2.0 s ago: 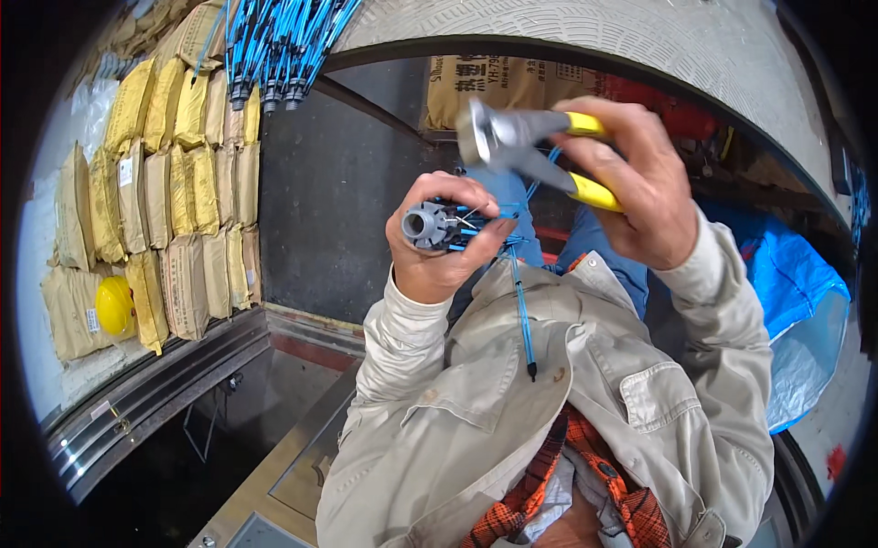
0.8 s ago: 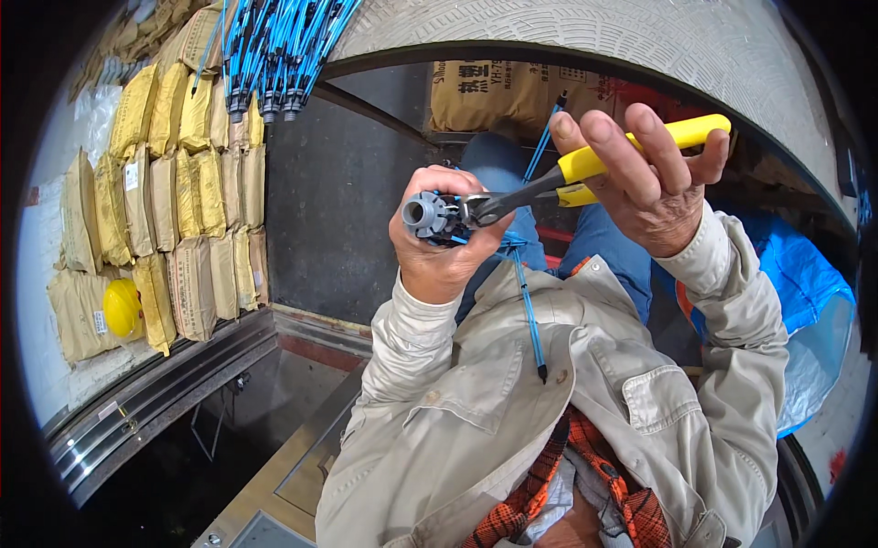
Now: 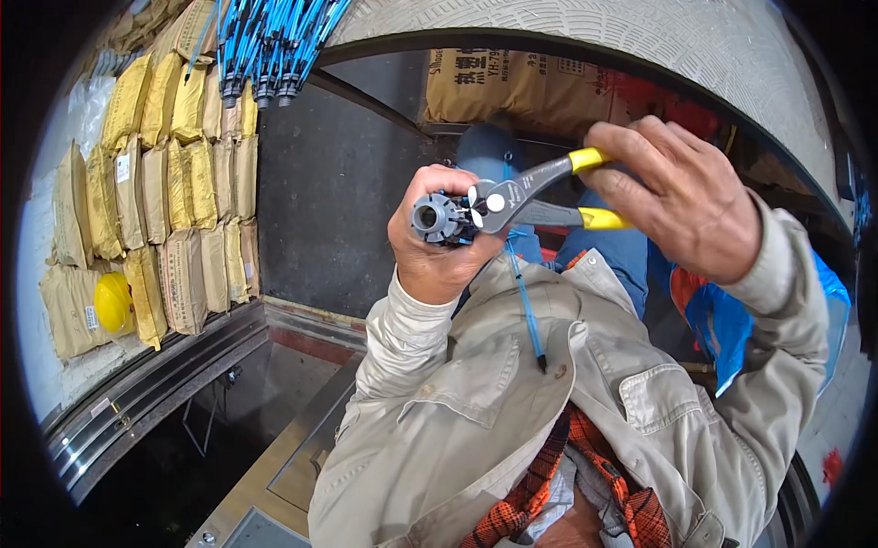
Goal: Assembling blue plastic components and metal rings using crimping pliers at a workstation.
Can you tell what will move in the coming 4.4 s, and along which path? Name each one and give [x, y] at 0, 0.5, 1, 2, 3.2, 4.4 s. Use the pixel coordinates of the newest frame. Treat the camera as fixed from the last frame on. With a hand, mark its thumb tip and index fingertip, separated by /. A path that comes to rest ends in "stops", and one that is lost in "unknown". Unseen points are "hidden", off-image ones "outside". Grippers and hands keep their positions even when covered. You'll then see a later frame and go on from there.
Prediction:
yellow-handled pliers: [562, 192] [572, 261] [590, 274] [598, 202] [582, 201] [618, 199]
blue umbrella rib assembly: [453, 223] [460, 245] [477, 249] [482, 229] [467, 226] [505, 218]
left hand: [512, 233]/[475, 191] [509, 313]/[510, 218] [517, 314]/[527, 226] [544, 281]/[509, 190] [513, 279]/[480, 195] [540, 261]/[521, 175]
right hand: [619, 179]/[600, 164] [607, 288]/[585, 260] [645, 324]/[598, 306] [628, 209]/[621, 184] [611, 253]/[609, 210] [663, 214]/[649, 193]

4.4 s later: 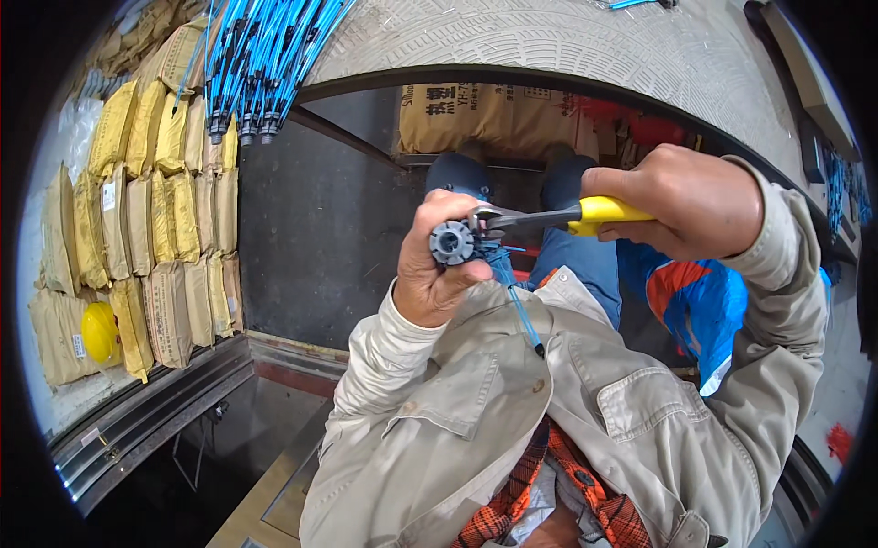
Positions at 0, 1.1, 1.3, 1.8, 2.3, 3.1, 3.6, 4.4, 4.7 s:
yellow-handled pliers: [569, 216] [597, 53] stops
blue umbrella rib assembly: [469, 244] [446, 276] [457, 271] [478, 272] [475, 284] [474, 278] [469, 292] [438, 312] [446, 321]
left hand: [504, 282]/[483, 202] [374, 218]/[406, 213] [408, 220]/[442, 223] [471, 268]/[461, 242] [464, 269]/[467, 270] [461, 277]/[460, 288] [456, 291]/[458, 297] [402, 306]/[437, 291] [400, 354]/[429, 339]
right hand: [624, 227]/[607, 208] [463, 294]/[448, 282] [473, 293]/[473, 276] [477, 260]/[486, 260] [494, 305]/[495, 294] [477, 278]/[484, 238] [477, 291]/[487, 250] [497, 248]/[454, 212] [484, 270]/[473, 252]

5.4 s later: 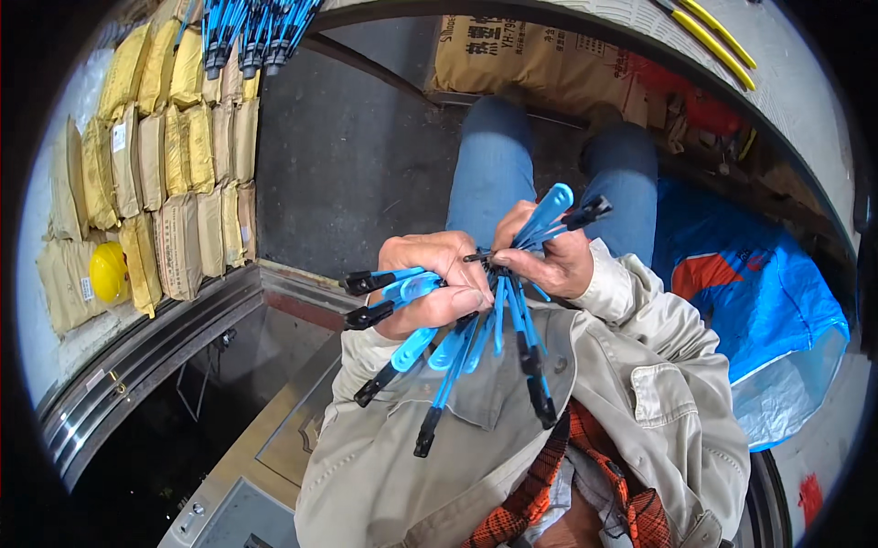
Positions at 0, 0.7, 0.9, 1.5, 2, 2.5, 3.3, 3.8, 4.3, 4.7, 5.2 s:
blue umbrella rib assembly: [483, 285] [479, 277] [479, 276] [492, 262] [514, 278] [514, 255] [501, 193] [503, 245] [529, 299] [539, 318] [539, 296]
gray notched plastic hub: hidden hidden hidden hidden hidden hidden hidden [551, 139] [526, 282] [543, 299] [547, 282]
left hand: [473, 306]/[473, 306] [467, 287]/[457, 288] [465, 283]/[459, 285] [479, 265]/[471, 252] [514, 277]/[501, 264] [508, 255]/[502, 215] [487, 199]/[489, 164] [498, 261]/[511, 220] [523, 303]/[533, 266] [533, 321]/[548, 283] [534, 290]/[519, 250]
right hand: [493, 265]/[501, 255] [491, 257]/[496, 249] [492, 257]/[497, 249] [523, 246]/[512, 240] [528, 246]/[537, 260] [531, 204]/[534, 216] outside [558, 80]/[531, 111] [661, 231]/[589, 149] [548, 300]/[529, 254] [556, 291]/[538, 268]

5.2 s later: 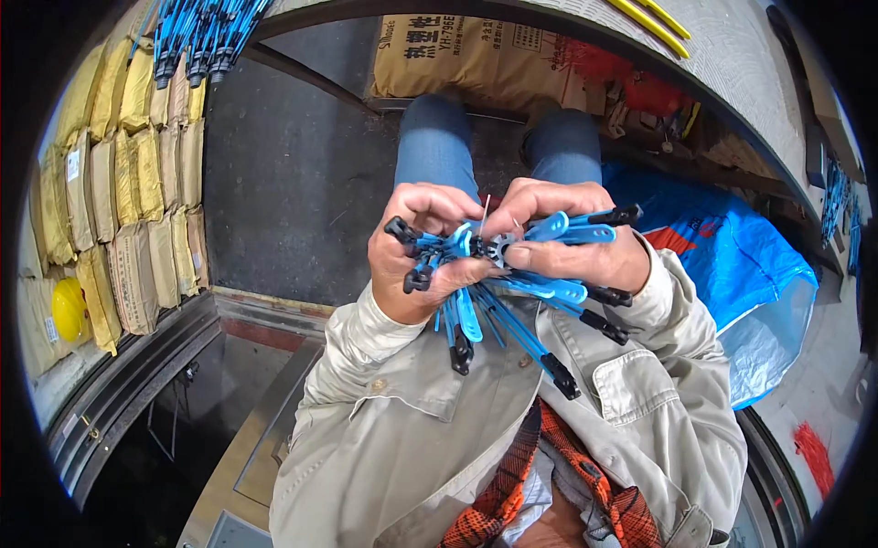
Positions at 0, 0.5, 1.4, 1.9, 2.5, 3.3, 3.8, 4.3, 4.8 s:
blue umbrella rib assembly: [497, 267] [487, 269] [496, 270] [498, 282] [476, 295] [474, 285] [429, 208] [473, 225] [453, 257]
gray notched plastic hub: [503, 252] [482, 247] [495, 249] [505, 264] [491, 292] [478, 279] [440, 182] [477, 221] [455, 254]
left hand: [491, 262]/[470, 224] [476, 279]/[460, 249] [485, 277]/[481, 231] [473, 276]/[480, 230] [450, 299]/[448, 286] [448, 266]/[457, 256] [409, 259]/[387, 208] [471, 249]/[473, 196] [473, 284]/[468, 224]
right hand: [514, 259]/[492, 240] [498, 248]/[485, 239] [498, 271]/[502, 205] [508, 301]/[507, 250] [500, 317]/[497, 280] [482, 301]/[482, 252] [440, 215]/[463, 178] [469, 256]/[500, 216] [504, 264]/[496, 233]

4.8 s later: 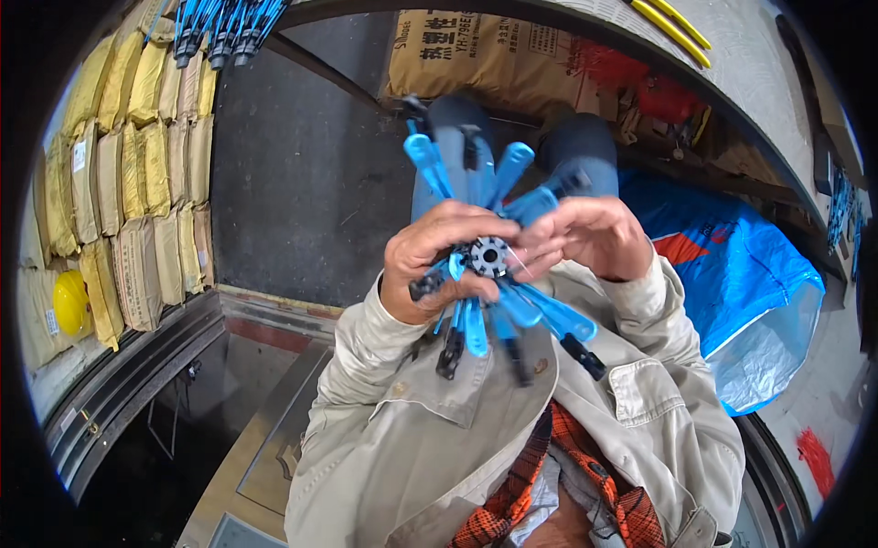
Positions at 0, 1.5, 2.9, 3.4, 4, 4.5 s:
yellow-handled pliers: [665, 23] [641, 0] [602, 230] [600, 262] [598, 272] [599, 292]
blue umbrella rib assembly: [488, 258] [496, 212] [488, 238] [490, 256] [497, 253] [504, 253]
gray notched plastic hub: [490, 255] [496, 226] [487, 243] [489, 259] [497, 256] [501, 261]
left hand: [507, 286]/[504, 225] [523, 238]/[513, 216] [532, 284]/[527, 215] [535, 309]/[535, 234] [539, 311]/[548, 230] [536, 318]/[550, 246]
right hand: [539, 266]/[531, 235] [662, 24]/[675, 23] [615, 223]/[622, 199] [615, 294]/[610, 267] [611, 279]/[601, 244] [619, 319]/[588, 266]

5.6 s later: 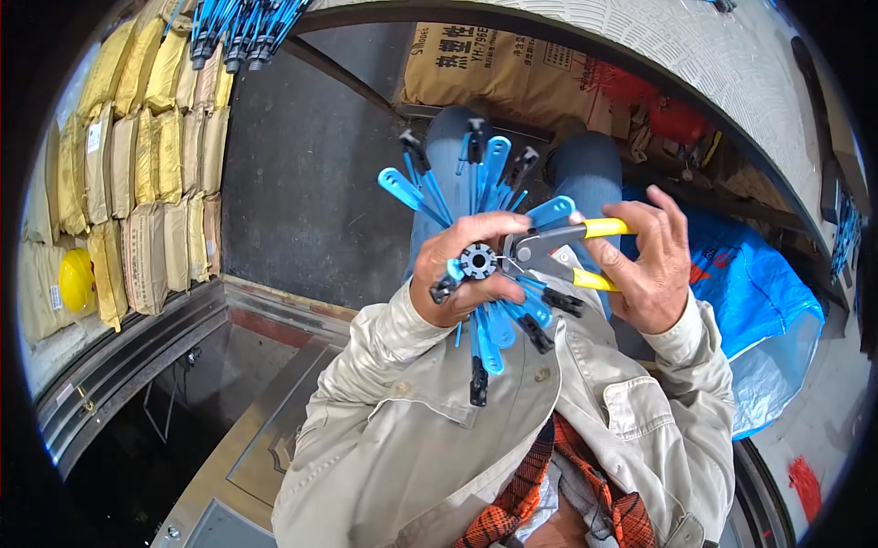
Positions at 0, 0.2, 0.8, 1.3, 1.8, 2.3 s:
yellow-handled pliers: [576, 252] [573, 248] [561, 248] [565, 237] [609, 276] [584, 232]
blue umbrella rib assembly: [480, 255] [472, 252] [461, 248] [482, 239] [490, 262] [470, 214]
gray notched plastic hub: [477, 260] [470, 257] [460, 251] [483, 244] [486, 265] [468, 223]
left hand: [530, 309]/[518, 229] [524, 306]/[510, 220] [517, 298]/[498, 222] [532, 281]/[515, 218] [517, 323]/[519, 259] [502, 268]/[503, 211]
right hand: [595, 261]/[585, 239] [598, 244]/[587, 227] [584, 247]/[565, 226] [564, 246]/[580, 239] [639, 315]/[645, 291] [616, 262]/[614, 234]

